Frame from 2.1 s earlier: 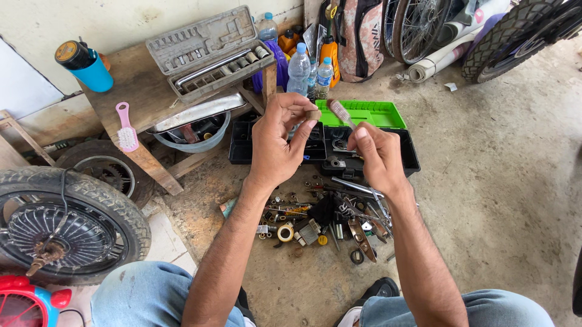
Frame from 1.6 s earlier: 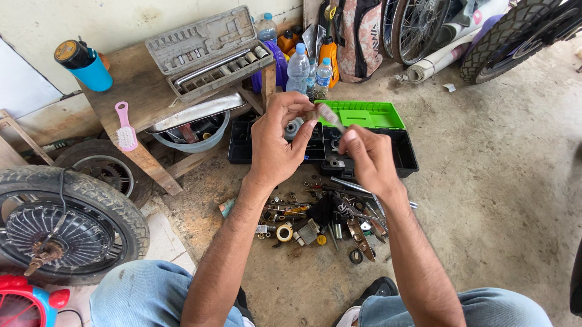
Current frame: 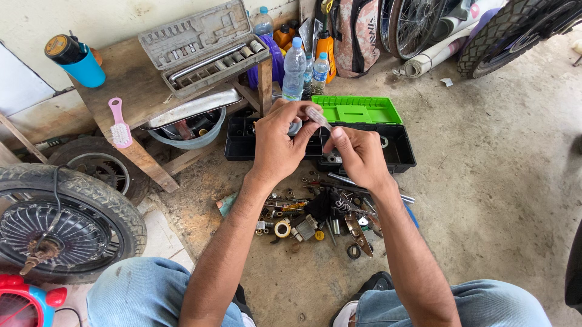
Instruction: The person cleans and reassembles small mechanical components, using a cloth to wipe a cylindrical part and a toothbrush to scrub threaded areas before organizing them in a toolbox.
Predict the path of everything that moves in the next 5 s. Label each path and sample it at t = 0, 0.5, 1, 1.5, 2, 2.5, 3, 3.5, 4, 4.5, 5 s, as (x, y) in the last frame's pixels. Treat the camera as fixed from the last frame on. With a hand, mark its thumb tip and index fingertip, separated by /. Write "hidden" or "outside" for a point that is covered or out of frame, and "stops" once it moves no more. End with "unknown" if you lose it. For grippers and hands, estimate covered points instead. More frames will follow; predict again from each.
red-handled toothbrush: (330, 130) (343, 122) (336, 130) (340, 120) (340, 122) (310, 177) (301, 209) stops
small brownish cylindrical roller: (309, 115) (302, 105) (309, 110) (309, 113) (312, 120) (292, 155) (277, 171) (279, 172) (291, 167) hidden hidden
black cloth: (321, 205) (321, 205) (321, 205) (321, 205) (321, 205) (321, 205) (321, 205) (321, 205) (328, 196) (322, 153) (329, 151)
left hand: (321, 123)/(316, 109) (302, 111)/(301, 96) (310, 118)/(311, 104) (310, 117)/(311, 107) (312, 122)/(313, 109) (291, 155)/(292, 151) (281, 171)/(281, 168) (282, 171)/(282, 168) (290, 165)/(290, 161) (314, 152)/(313, 146) (318, 160)/(319, 156)
right hand: (336, 131)/(330, 150) (347, 122)/(343, 143) (342, 128)/(341, 147) (340, 125)/(344, 144) (344, 123)/(340, 143) (313, 179)/(314, 178) (300, 208)/(303, 207) (313, 197)/(332, 183) (334, 197)/(339, 189) (325, 148)/(325, 124) (319, 146)/(325, 125)

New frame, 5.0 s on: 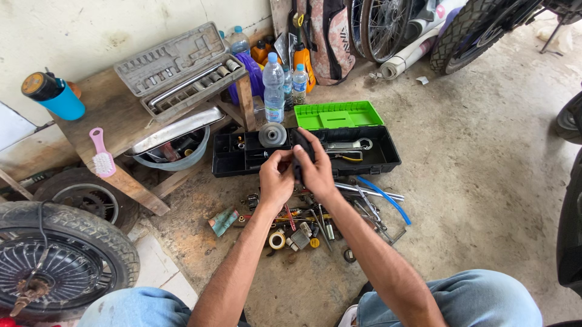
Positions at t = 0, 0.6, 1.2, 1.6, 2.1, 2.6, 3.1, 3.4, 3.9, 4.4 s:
small brownish cylindrical roller: hidden hidden (316, 153) (294, 140) (299, 145) (289, 137) (295, 139) (296, 141) stops
black cloth: (301, 150) (301, 157) (328, 138) (303, 155) (304, 157) (307, 158) (304, 160) (315, 154) (314, 162) (302, 166)
left hand: (297, 161)/(299, 157) (296, 141)/(295, 137) (317, 158)/(316, 149) (295, 146)/(291, 139) (299, 152)/(298, 145) (288, 139)/(287, 132) (296, 142)/(292, 143) (311, 167)/(311, 160) (297, 147)/(298, 140) (299, 151)/(291, 147)
right hand: (296, 148)/(300, 127) (302, 151)/(308, 132) (337, 121)/(337, 113) (298, 148)/(306, 128) (311, 137)/(312, 132) (314, 143)/(312, 131) (309, 143)/(310, 132) (320, 136)/(317, 129) (317, 146)/(315, 132) (305, 142)/(307, 132)

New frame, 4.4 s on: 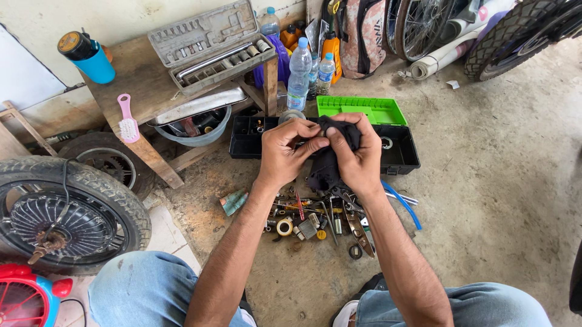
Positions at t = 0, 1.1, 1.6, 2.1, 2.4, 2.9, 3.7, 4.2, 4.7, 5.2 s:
small brownish cylindrical roller: (321, 132) hidden (323, 129) (324, 126) (325, 124) (325, 122) (320, 117) (336, 134) (308, 139) (301, 153)
black cloth: (331, 154) (336, 150) (342, 161) (338, 152) (337, 157) (384, 140) (343, 144) (345, 148) (338, 158) (335, 205)
left hand: (325, 140)/(317, 135) (313, 122)/(317, 131) (325, 134)/(321, 126) (311, 123)/(315, 133) (329, 135)/(323, 129) (327, 129)/(327, 113) (317, 124)/(321, 107) (334, 139)/(336, 127) (307, 142)/(309, 132) (305, 158)/(304, 150)
right hand: (332, 131)/(335, 121) (325, 139)/(327, 126) (338, 129)/(333, 131) (328, 140)/(333, 129) (332, 134)/(336, 128) (367, 113)/(351, 105) (341, 131)/(348, 115) (351, 119)/(347, 119) (343, 140)/(340, 141) (336, 195)/(347, 188)

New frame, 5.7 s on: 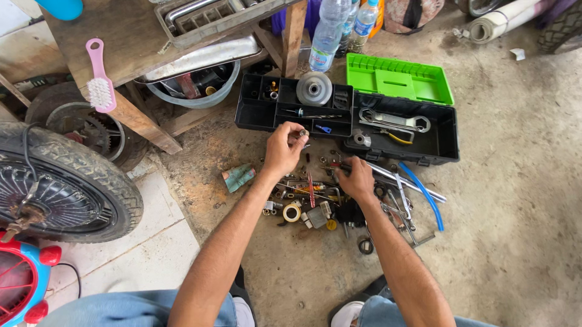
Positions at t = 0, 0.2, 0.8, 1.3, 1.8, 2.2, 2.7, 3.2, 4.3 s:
red-handled toothbrush: (311, 189) (311, 189) (311, 189) (311, 189) (311, 189) (311, 189) (311, 189) (311, 189) (335, 173)
small brownish cylindrical roller: (302, 134) (280, 116) (263, 95) stops
left hand: (306, 136)/(302, 130) (283, 118)/(278, 114) (261, 97)/(262, 91) (259, 97)/(259, 94) (265, 100)/(259, 89) (278, 112)/(276, 101) (292, 150)/(291, 142) (283, 181)/(286, 178) (310, 143)/(312, 138)
right hand: (337, 170)/(348, 160) (313, 152)/(321, 140) (291, 115)/(298, 105) (294, 115)/(300, 104) (304, 116)/(310, 106) (317, 124)/(325, 114) (342, 164)/(351, 155) (350, 183)/(356, 175) (339, 177)/(342, 177)

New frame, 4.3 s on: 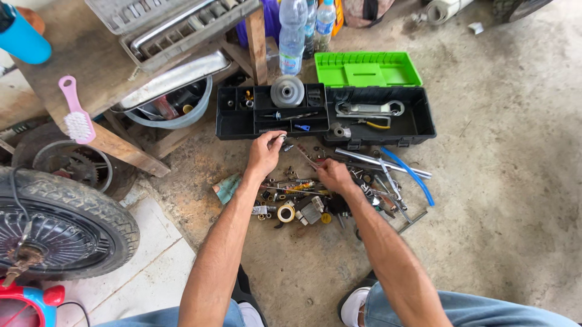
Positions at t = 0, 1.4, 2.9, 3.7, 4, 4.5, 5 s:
red-handled toothbrush: (314, 163) (340, 136) (403, 122) (359, 135) (339, 146) (365, 120) (386, 130)
small metal bearing ring: (281, 138) (288, 106) (347, 132) (303, 112) (307, 117) (308, 118) (318, 123)
left hand: (283, 138)/(284, 133) (281, 106)/(288, 102) (342, 146)/(342, 130) (306, 123)/(306, 101) (310, 130)/(312, 110) (310, 129)/(309, 107) (319, 133)/(319, 119)
right hand: (318, 167)/(322, 167) (345, 138)/(336, 160) (357, 130)/(354, 126) (367, 136)/(350, 154) (347, 145)/(338, 157) (363, 128)/(342, 147) (346, 144)/(332, 130)

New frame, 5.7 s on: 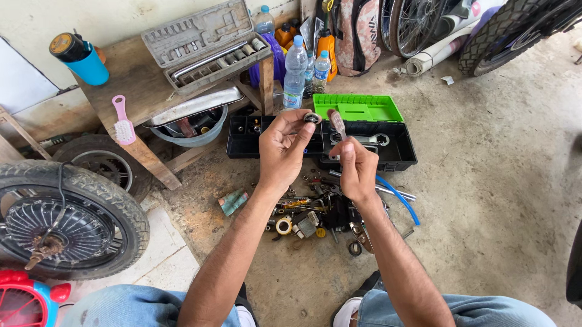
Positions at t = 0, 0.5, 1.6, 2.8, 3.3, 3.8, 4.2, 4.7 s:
red-handled toothbrush: (345, 138) (352, 134) (311, 201) stops
black cloth: (336, 213) (336, 213) (336, 213) (327, 147) (336, 159) (338, 152) (347, 151) (339, 160)
small metal bearing ring: (312, 119) (305, 113) (288, 174) (316, 150) (305, 144) (316, 147) (328, 150) (306, 137)
left hand: (311, 127)/(310, 114) (306, 121)/(305, 106) (289, 174)/(291, 172) (317, 150)/(321, 150) (302, 144)/(308, 135) (326, 155)/(325, 147) (332, 153)/(330, 145) (297, 130)/(302, 147)
right hand: (347, 143)/(334, 154) (355, 140)/(336, 153) (315, 202)/(319, 195) (342, 136)/(329, 133) (342, 145)/(339, 133) (336, 140)/(338, 134) (362, 131)/(345, 132) (328, 153)/(336, 138)

